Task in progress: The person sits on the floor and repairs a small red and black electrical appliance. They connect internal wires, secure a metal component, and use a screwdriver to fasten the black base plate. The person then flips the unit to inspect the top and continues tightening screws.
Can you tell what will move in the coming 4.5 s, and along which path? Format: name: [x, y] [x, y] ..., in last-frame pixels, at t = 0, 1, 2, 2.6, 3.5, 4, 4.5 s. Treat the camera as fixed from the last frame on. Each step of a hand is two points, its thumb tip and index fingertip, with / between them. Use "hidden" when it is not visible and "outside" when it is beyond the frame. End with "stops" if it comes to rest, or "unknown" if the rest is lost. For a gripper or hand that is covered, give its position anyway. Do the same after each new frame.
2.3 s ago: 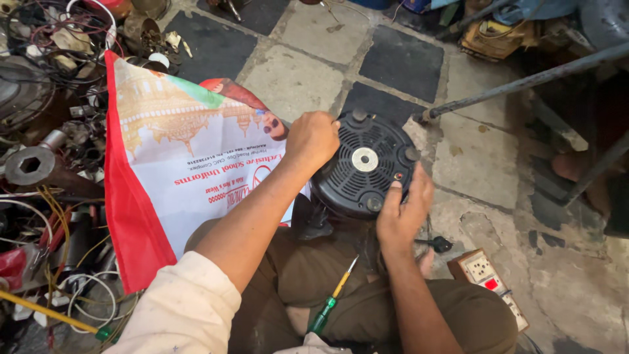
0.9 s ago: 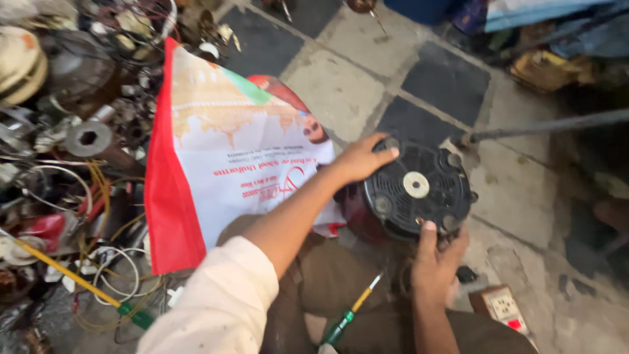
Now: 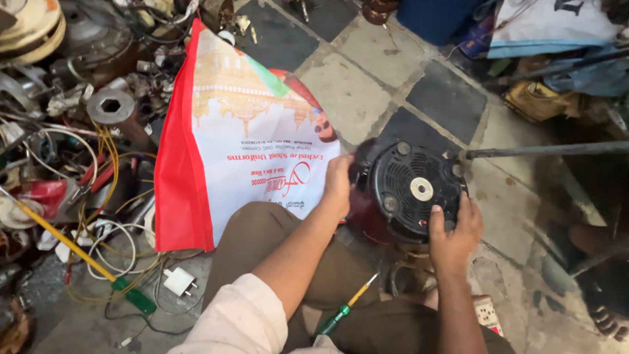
black round vented base plate: [420, 191] [441, 189] [453, 187] stops
red and black appliance body: [380, 208] [391, 205] [396, 203] stops
red knob on black panel: [358, 169] hidden [368, 177] [364, 172] [357, 166] [362, 179] hidden
left hand: [350, 155]/[359, 158] [368, 159]/[371, 159] [365, 158]/[361, 166] [364, 158]/[356, 168] [343, 153]/[354, 169] [355, 160]/[355, 186] [365, 169]/[356, 180]
right hand: [436, 210]/[464, 195] [471, 211]/[476, 197] stops

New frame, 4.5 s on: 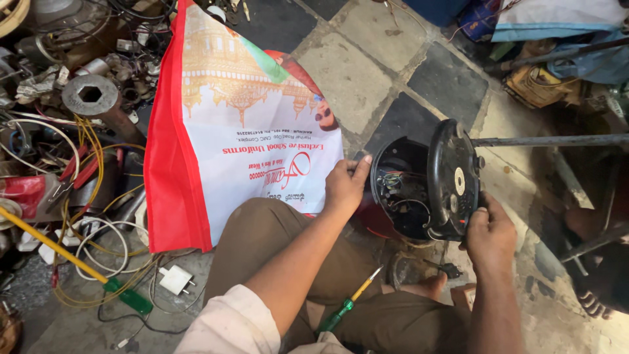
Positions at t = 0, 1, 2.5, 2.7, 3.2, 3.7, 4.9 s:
black round vented base plate: [455, 181] [453, 181] [426, 186] [425, 185] [422, 187] [417, 186] [412, 185]
red and black appliance body: [400, 197] [399, 198] [397, 217] [397, 216] [398, 215] [396, 214] [401, 210]
left hand: [368, 160]/[358, 170] [368, 161]/[356, 170] [384, 168]/[378, 151] [382, 170]/[369, 142] [378, 172]/[373, 142] [378, 171]/[368, 143] [402, 150]/[393, 127]
right hand: [481, 207]/[477, 192] [479, 208]/[477, 193] [461, 204]/[474, 187] [458, 206]/[471, 188] [438, 215]/[477, 204] [430, 220]/[466, 212] [417, 228]/[466, 216]

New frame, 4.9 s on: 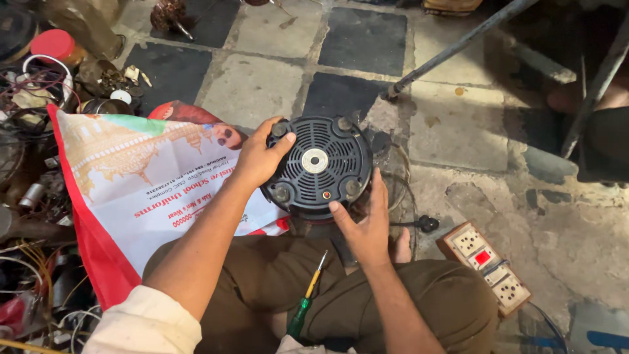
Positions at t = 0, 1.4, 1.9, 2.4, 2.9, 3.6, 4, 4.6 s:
black round vented base plate: [316, 164] [326, 158] [331, 162] [334, 157] [337, 155] [352, 151] [341, 156] [336, 159]
red and black appliance body: [316, 192] [322, 197] [324, 199] [324, 191] [320, 189] [330, 189] stops
left hand: [293, 136]/[280, 118] [295, 129]/[284, 116] [296, 136]/[283, 121] [265, 130]/[261, 117] [267, 175]/[270, 155] [283, 144]/[289, 142] [295, 158]/[280, 135] [295, 161]/[277, 136]
right hand: [333, 204]/[379, 169] [334, 129]/[345, 98] [334, 115]/[349, 116] [331, 123]/[352, 113] [344, 121]/[358, 107] [359, 112]/[365, 109] [361, 114]/[367, 114] [349, 114]/[353, 108]

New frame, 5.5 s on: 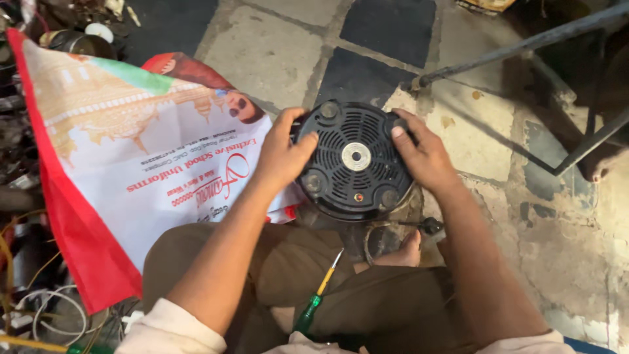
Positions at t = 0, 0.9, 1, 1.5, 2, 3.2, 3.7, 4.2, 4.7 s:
black round vented base plate: [355, 158] [354, 166] [355, 165] [356, 162] [375, 158] [347, 159] [365, 156] [358, 158] [350, 161]
red and black appliance body: [349, 185] [353, 184] [353, 184] [340, 188] [345, 187] [346, 187] [331, 194] [345, 190] [343, 187]
left hand: [313, 133]/[306, 110] [330, 126]/[315, 106] [329, 127]/[314, 108] [284, 132]/[297, 128] [300, 127]/[308, 142] [302, 133]/[312, 140] [324, 133]/[313, 112] [341, 117]/[328, 101] [340, 127]/[323, 101]
right hand: [395, 131]/[396, 112] [391, 130]/[395, 117] [391, 130]/[396, 116] [395, 127]/[396, 116] [406, 125]/[408, 112] [314, 206]/[326, 151] [317, 202]/[332, 159] [380, 198]/[399, 171] [404, 174]/[433, 158]

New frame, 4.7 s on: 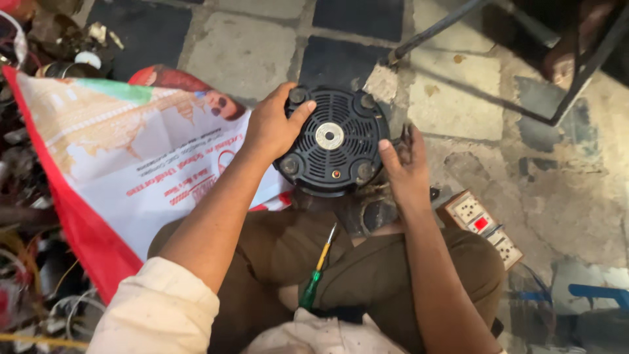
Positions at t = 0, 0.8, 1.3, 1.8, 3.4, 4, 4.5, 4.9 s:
red and white printed bag: [133, 169] [174, 162] [112, 129] [33, 86] outside [18, 161] stops
small green and yellow screwdriver: [317, 270] [317, 270] [317, 270] [317, 270] [317, 270] [320, 266] [374, 235] [411, 242]
left hand: [312, 106]/[294, 85] [64, 109]/[45, 119] unknown
right hand: [383, 143]/[412, 124] [380, 141]/[384, 119] [378, 138]/[384, 119] [360, 177]/[364, 168] [257, 188]/[263, 183] [321, 296]/[306, 281] [365, 243]/[378, 222] [390, 237]/[395, 217]

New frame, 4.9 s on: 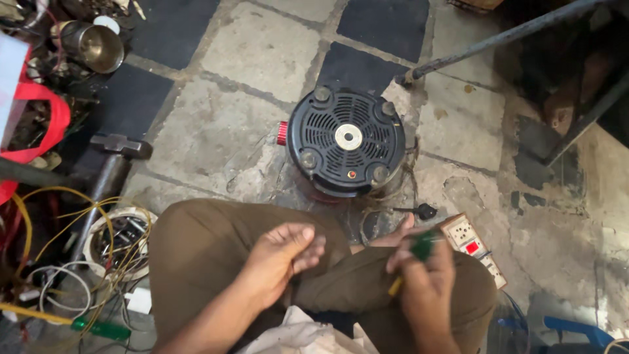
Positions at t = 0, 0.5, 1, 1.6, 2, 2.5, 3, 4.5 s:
small green and yellow screwdriver: [413, 258] [360, 256] [465, 212] [386, 206] [385, 217] [378, 218] [448, 200] [413, 189]
left hand: [307, 231]/[312, 232] [336, 230]/[339, 248] [321, 187]/[314, 189] [319, 175]/[282, 128] [338, 192]/[322, 172] [339, 195]/[327, 178] [334, 214]/[354, 183] [335, 213]/[353, 182]
right hand: [394, 250]/[400, 231] [339, 249]/[344, 239] [447, 189]/[451, 187] [386, 220]/[384, 211] [353, 212]/[347, 197] [353, 224]/[347, 205] [426, 201]/[424, 193] [396, 179]/[398, 164]

